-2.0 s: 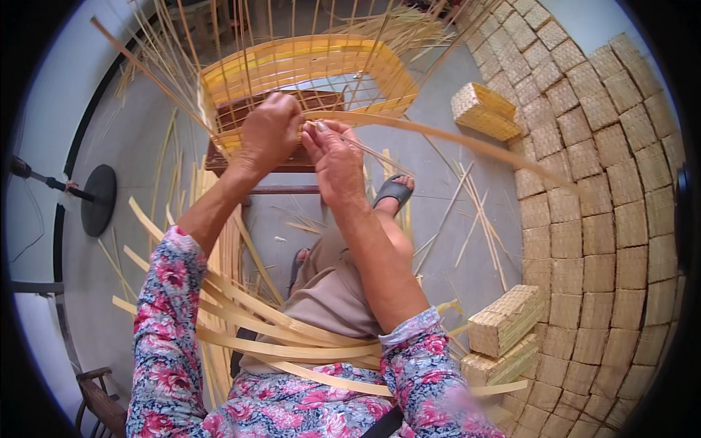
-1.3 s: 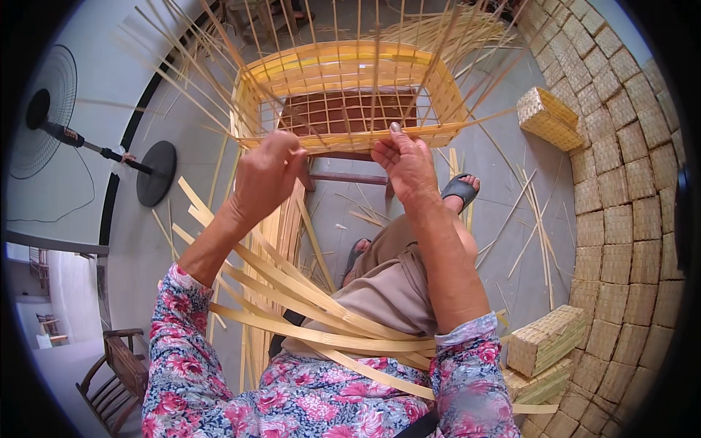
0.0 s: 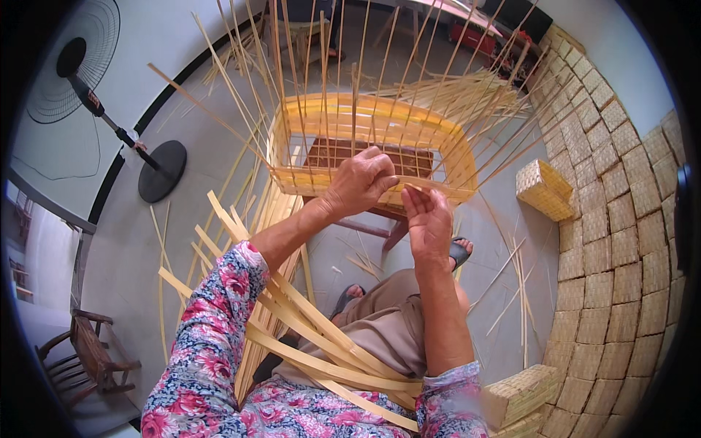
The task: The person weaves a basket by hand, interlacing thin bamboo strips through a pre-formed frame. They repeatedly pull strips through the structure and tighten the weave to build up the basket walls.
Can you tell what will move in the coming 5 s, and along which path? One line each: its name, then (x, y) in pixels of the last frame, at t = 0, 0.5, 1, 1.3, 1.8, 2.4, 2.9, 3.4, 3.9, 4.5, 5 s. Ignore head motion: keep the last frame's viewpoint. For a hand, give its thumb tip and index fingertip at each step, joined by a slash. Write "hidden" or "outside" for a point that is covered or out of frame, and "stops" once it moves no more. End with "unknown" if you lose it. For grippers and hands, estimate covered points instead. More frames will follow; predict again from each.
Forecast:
unfinished woven bamboo basket: (370, 148) (378, 148) (375, 155) (377, 154) (376, 154) (372, 155) (353, 138) (361, 154) (366, 163) (377, 180) (392, 190)
long bamboo weaving strip: (436, 186) (470, 206) (477, 223) (474, 257) (451, 244) (486, 179) (440, 196) (401, 201) (460, 250) (389, 213) (384, 219)
left hand: (395, 180)/(387, 174) (377, 189)/(380, 184) (421, 202)/(424, 196) (427, 200)/(425, 194) (426, 200)/(423, 194) (429, 178)/(427, 177) (372, 169)/(375, 169) (349, 165)/(353, 159) (380, 203)/(384, 198) (366, 222)/(373, 218) (375, 222)/(385, 212)
right hand: (430, 182)/(424, 182) (435, 208)/(440, 197) (466, 213)/(467, 209) (462, 185)/(456, 180) (485, 197)/(484, 188) (498, 208)/(485, 200) (449, 192)/(468, 183) (410, 211)/(407, 205) (393, 209)/(396, 206) (378, 217)/(403, 218) (381, 216)/(405, 219)

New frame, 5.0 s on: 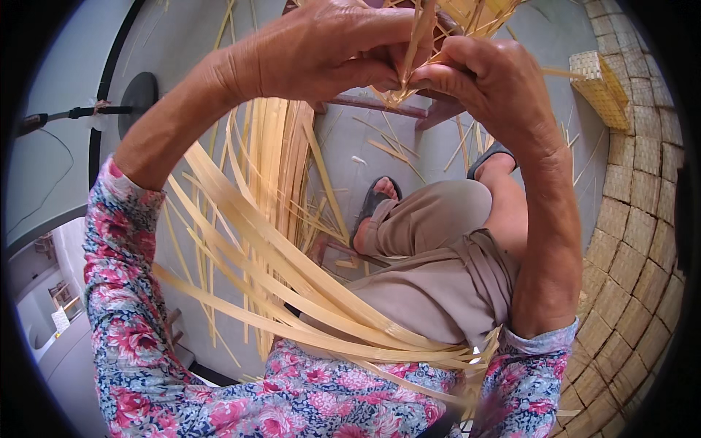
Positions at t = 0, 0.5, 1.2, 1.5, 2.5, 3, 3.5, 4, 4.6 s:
unfinished woven bamboo basket: (433, 27) outside outside outside outside stops
long bamboo weaving strip: (422, 79) (448, 27) (471, 118) (461, 110) (498, 116) (491, 30) (463, 28) (444, 26) (451, 12)
left hand: (406, 84)/(425, 65) (359, 50)/(358, 47) (366, 61)/(361, 53) (371, 62)/(364, 56) (367, 64)/(360, 64) (367, 57)/(357, 61) (365, 52)/(356, 56) (353, 49)/(339, 53) (345, 38)/(329, 44)
right hand: (415, 73)/(457, 79) (449, 50)/(442, 43) (393, 54)/(388, 43) (467, 23)/(446, 6) (523, 26)/(509, 16) (575, 60)/(547, 54) (553, 28)/(537, 1) (649, 100)/(570, 16) (562, 10)/outside

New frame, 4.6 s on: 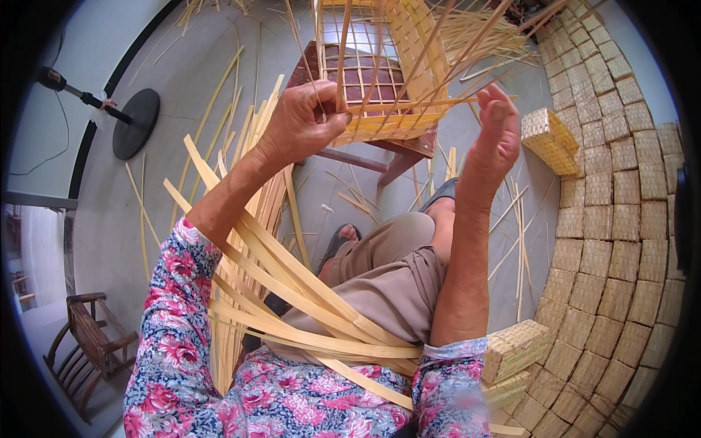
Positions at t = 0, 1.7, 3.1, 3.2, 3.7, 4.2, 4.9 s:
unfinished woven bamboo basket: (381, 66) (365, 73) (368, 76) (364, 75) (369, 77) (382, 78) (384, 73)
long bamboo weaving strip: (422, 105) (372, 105) (361, 105) (355, 104) (342, 95) (344, 101) (349, 97)
left hand: (347, 115)/(336, 118) (309, 109)/(303, 107) (301, 87)/(303, 81) (296, 81)/(299, 69) (287, 57)/(291, 45) (295, 55)/(304, 41) (303, 55)/(312, 39)
right hand: (497, 102)/(493, 88) (438, 110)/(440, 110) (417, 125)/(418, 127) (408, 127)/(411, 129) (390, 127)/(398, 131) (393, 132)/(401, 137) (396, 130)/(402, 137)

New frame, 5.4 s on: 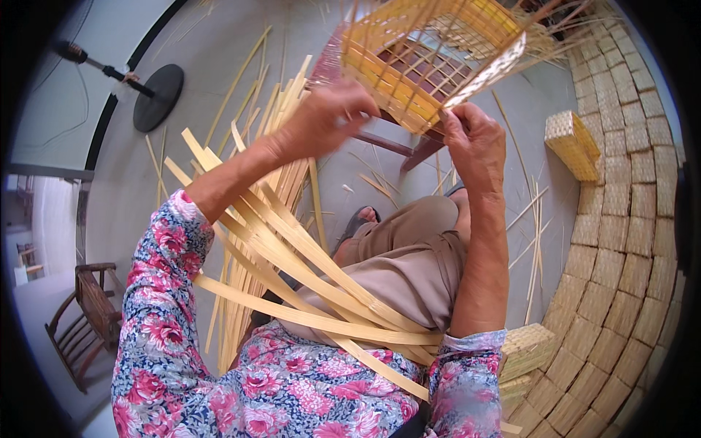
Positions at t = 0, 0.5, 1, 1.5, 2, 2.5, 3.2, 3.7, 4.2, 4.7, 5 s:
unfinished woven bamboo basket: (429, 57) (431, 44) (434, 47) (441, 67) (437, 72) (446, 63) (464, 64) (469, 65) (469, 71) (468, 75) (468, 78)
long bamboo weaving strip: (400, 79) (393, 74) (433, 102) (425, 118) (415, 115) (415, 98) (442, 97) (444, 118) (444, 121) (450, 107) (454, 105)
left hand: (364, 115)/(372, 104) (429, 121)/(446, 95) (422, 103)/(421, 97) (406, 119)/(415, 116) (409, 110)/(415, 93) (397, 97)/(394, 84) (415, 102)/(415, 96) (419, 105)/(418, 98) (420, 110)/(419, 103) stops
right hand: (445, 112)/(448, 119) (442, 115)/(443, 118) (441, 117)/(440, 114) (429, 120)/(446, 124) (419, 108)/(437, 109) (425, 103)/(438, 105) (452, 113)/(450, 103) (462, 97)/(461, 87) (463, 88)/(448, 98) (490, 96)/(454, 101) (492, 102)/(457, 101)

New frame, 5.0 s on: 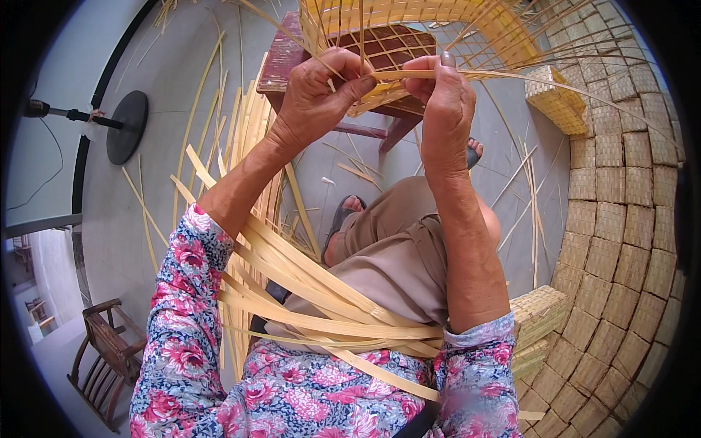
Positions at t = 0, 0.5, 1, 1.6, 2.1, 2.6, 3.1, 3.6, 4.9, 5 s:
unfinished woven bamboo basket: (416, 42) (419, 42) (419, 42) (419, 44) (420, 44) (420, 43) (422, 39) (425, 42) (433, 50) (436, 48)
right hand: (446, 62)/(409, 70) (452, 66)/(419, 69) (451, 64)/(420, 65) (447, 64)/(420, 63) (436, 59)/(420, 67) (426, 56)/(417, 61) (432, 58)/(417, 66) (441, 58)/(441, 69) (418, 67)/(428, 80) (419, 67)/(427, 79)

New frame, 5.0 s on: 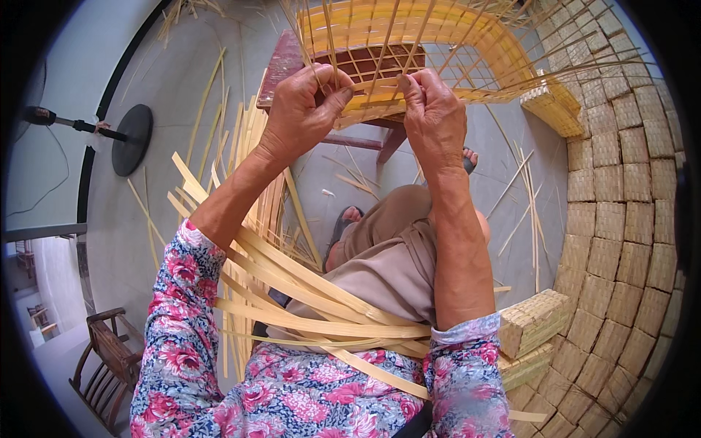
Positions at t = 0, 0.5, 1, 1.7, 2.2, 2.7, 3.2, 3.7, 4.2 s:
unfinished woven bamboo basket: (416, 57) (414, 52) (417, 54) (413, 59) (414, 58) (395, 57) (405, 56) (396, 50) (393, 46)
long bamboo weaving strip: (378, 84) (372, 83) (370, 81) (374, 85) (371, 87) (352, 78) (358, 85) (350, 80) (362, 79)
left hand: (348, 91)/(344, 82) (343, 94)/(354, 76) (346, 79)/(350, 79) (339, 87)/(348, 81) (335, 85)/(340, 79) (306, 76)/(307, 72) (301, 88)/(312, 81) (287, 100)/(262, 73) (302, 54)/(280, 34)
right hand: (401, 77)/(410, 88) (391, 78)/(398, 87) (382, 79)/(391, 88) (393, 79)/(404, 86) (395, 85)/(397, 83) (389, 80)/(412, 75) (389, 80)/(400, 95) (398, 76)/(399, 86) (402, 78)/(396, 90)

